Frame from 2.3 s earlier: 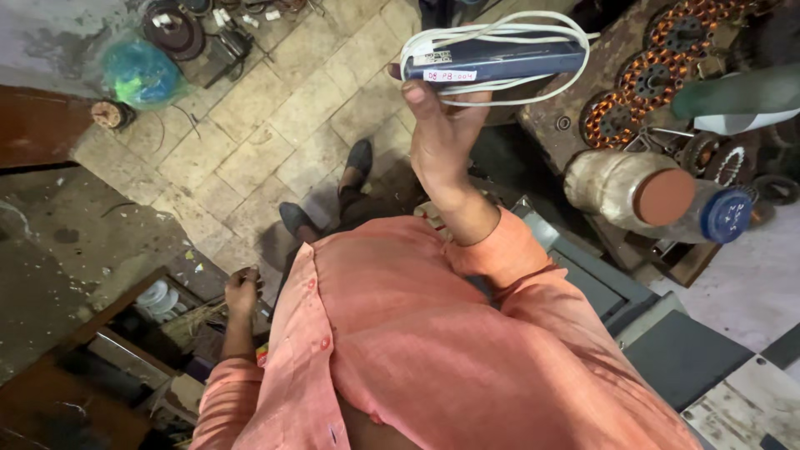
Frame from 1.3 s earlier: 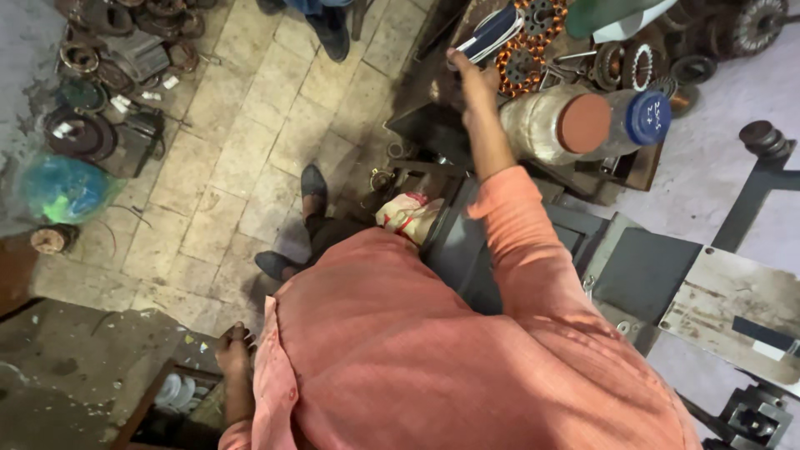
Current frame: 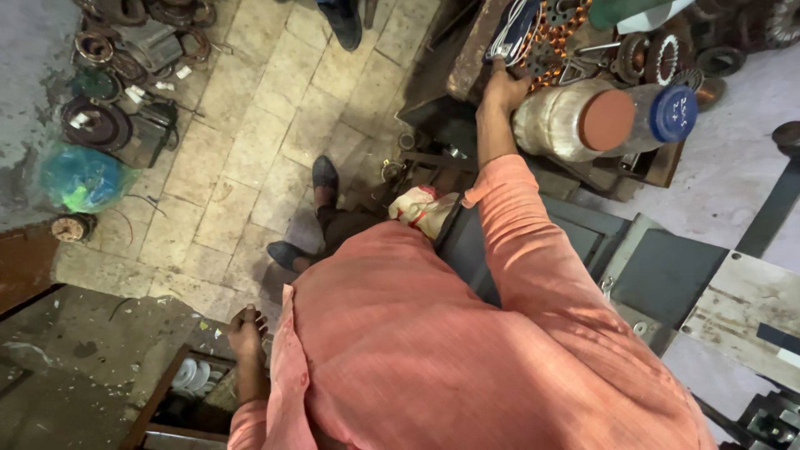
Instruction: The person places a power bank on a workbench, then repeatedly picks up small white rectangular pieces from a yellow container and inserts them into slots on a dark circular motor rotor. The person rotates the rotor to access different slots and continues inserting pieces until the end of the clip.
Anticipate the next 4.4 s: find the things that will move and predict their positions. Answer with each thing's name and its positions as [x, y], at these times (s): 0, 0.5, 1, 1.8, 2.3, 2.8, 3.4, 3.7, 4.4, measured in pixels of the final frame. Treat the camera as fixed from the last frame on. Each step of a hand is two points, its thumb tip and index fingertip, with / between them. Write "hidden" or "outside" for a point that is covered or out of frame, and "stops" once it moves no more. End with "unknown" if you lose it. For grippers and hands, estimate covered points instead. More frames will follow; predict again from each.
blue power bank wrapped in white cable: [512, 30] [498, 44] [501, 39] hidden hidden hidden hidden hidden hidden
left hand: [250, 292]/[252, 297] [235, 281]/[237, 283] [204, 271]/[207, 270] outside outside/[275, 449] outside outside outside outside
right hand: [502, 39]/[528, 47] [505, 30]/[511, 41] [381, 103]/[405, 88] [243, 315]/[256, 293] [178, 378]/[197, 352] [124, 416]/[138, 394] [110, 441]/[99, 432] outside outside

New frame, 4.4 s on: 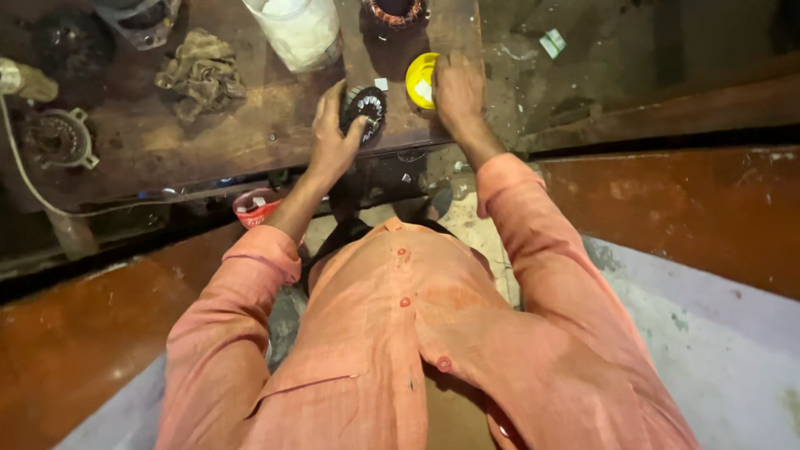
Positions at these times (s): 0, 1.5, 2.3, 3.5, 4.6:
left hand: [362, 116]/[346, 81] [355, 115]/[358, 100] stops
right hand: [435, 69]/[436, 60] [367, 110]/[373, 107] [366, 121]/[366, 110] [428, 78]/[435, 60] [372, 121]/[377, 116]

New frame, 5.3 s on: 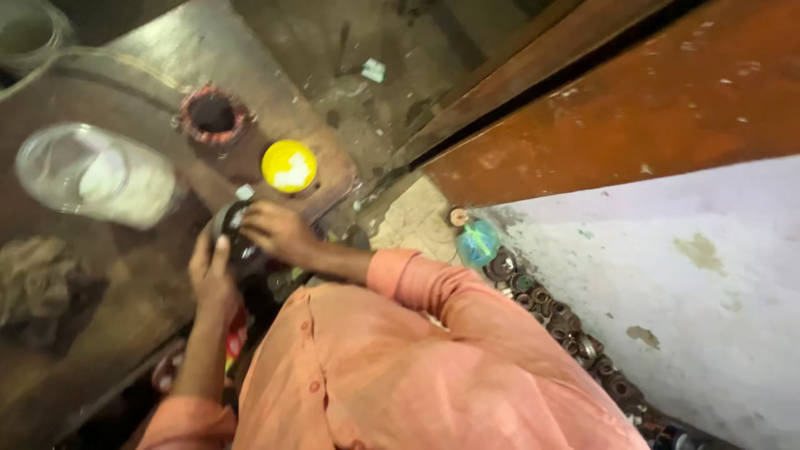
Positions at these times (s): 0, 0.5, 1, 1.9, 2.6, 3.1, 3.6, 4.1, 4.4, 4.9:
dark slotted motor rotor with white inserts: [238, 233] [233, 229] [234, 228] [240, 223] [242, 218] [241, 208] [234, 203] [231, 205] [234, 217] [236, 218]
small white rectangular piece: hidden hidden hidden hidden hidden hidden [255, 187] [251, 204] [238, 202] [238, 206]
left hand: [223, 236]/[221, 217] [223, 229]/[218, 212] [231, 226]/[218, 209] [219, 219]/[226, 210] [219, 207]/[230, 206] [219, 185]/[234, 191] [255, 204]/[236, 189] [250, 214]/[238, 203] [220, 212]/[211, 196] [223, 213]/[224, 199]
right hand: [236, 230]/[236, 217] [228, 222]/[223, 203] [297, 153]/[298, 142] [298, 152]/[291, 144] [306, 164]/[284, 152] [303, 158]/[288, 151] [262, 182]/[258, 178] [259, 198]/[259, 197] [246, 206]/[250, 204] [235, 206]/[244, 206]

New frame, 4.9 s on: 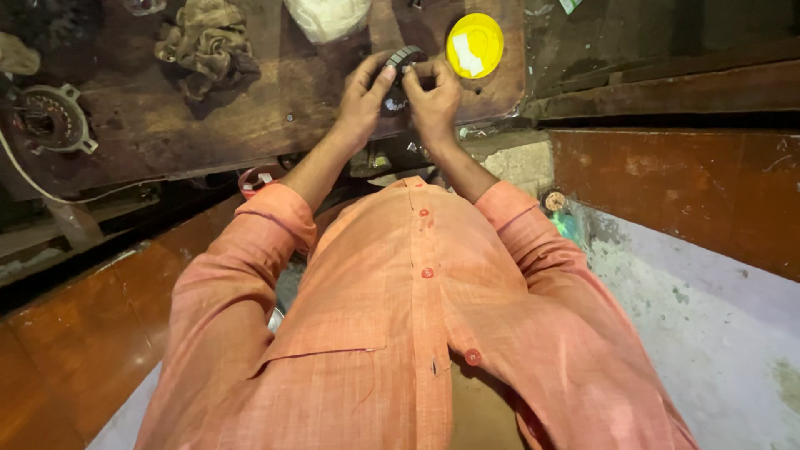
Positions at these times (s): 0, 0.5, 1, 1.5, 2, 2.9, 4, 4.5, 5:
left hand: [393, 68]/[399, 54] [388, 72]/[396, 61] [390, 72]/[397, 59] [398, 80]/[386, 64] [417, 91]/[412, 71] [396, 70]/[398, 54] [394, 77]/[390, 58] [401, 82]/[390, 64] [416, 75]/[413, 70]
right hand: [405, 67]/[413, 72] [404, 82]/[408, 72] [407, 83]/[410, 72] [458, 32]/[475, 26] [430, 87]/[430, 76] [414, 87]/[417, 78] [410, 87]/[415, 69] [488, 77]/[481, 56] [428, 81]/[427, 63]

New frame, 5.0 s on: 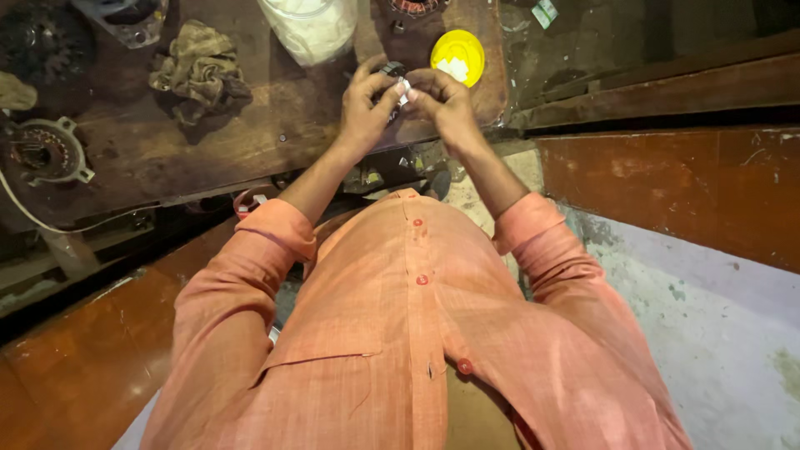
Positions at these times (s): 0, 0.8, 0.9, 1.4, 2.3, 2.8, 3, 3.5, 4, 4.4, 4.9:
small white rectangular piece: [404, 91] [395, 81] [394, 84] [387, 93] hidden hidden hidden hidden hidden hidden hidden
left hand: [399, 88]/[396, 84] [381, 79]/[395, 78] [373, 81]/[372, 62] [375, 86]/[382, 77] [374, 90]/[377, 76] [387, 84]/[381, 72] [389, 84]/[382, 73] [394, 86]/[397, 91] [382, 83]/[396, 84] [379, 93]/[384, 81] [376, 96]/[378, 84]
right hand: [411, 94]/[409, 77] [399, 85]/[408, 86] [395, 94]/[402, 92] [392, 101]/[396, 95] [390, 100]/[391, 89] [454, 68]/[459, 61] [461, 58]/[468, 50] [401, 102]/[408, 74] [402, 93]/[407, 92] [394, 107]/[396, 101] [388, 107]/[392, 98]

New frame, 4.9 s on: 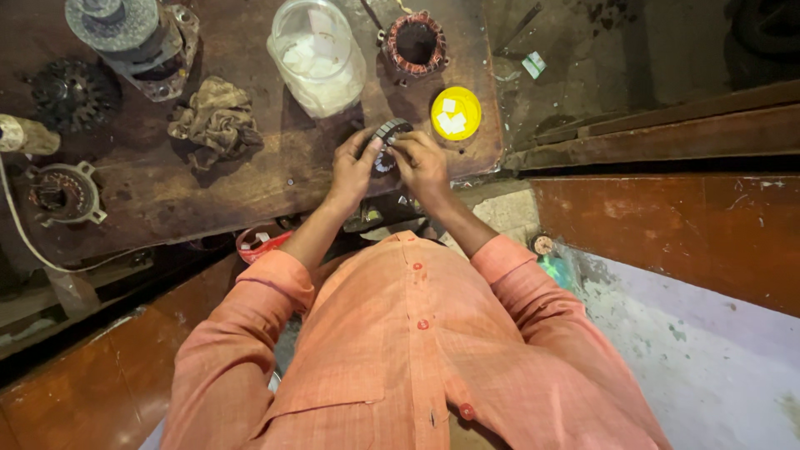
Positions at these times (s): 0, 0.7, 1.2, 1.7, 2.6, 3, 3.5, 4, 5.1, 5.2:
dark slotted motor rotor with white inserts: [390, 146] [391, 146] [387, 147] [390, 147] [388, 151] [388, 150] [399, 169] [394, 187] [200, 173] [200, 173]
left hand: [378, 141]/[380, 130] [380, 140]/[383, 130] [379, 140]/[381, 130] [378, 143]/[380, 132] [378, 144]/[380, 133] [378, 141]/[382, 129] [390, 172]/[392, 153] [390, 187]/[389, 178] [18, 39]/outside [2, 45]/outside
right hand: [389, 152]/[393, 143] [399, 159]/[405, 141] [393, 155]/[398, 148] [390, 150]/[393, 146] [393, 152]/[395, 143] [386, 161]/[391, 121] [402, 181]/[411, 153] [418, 227]/[444, 188] [418, 190]/[419, 182] [426, 197]/[428, 188]

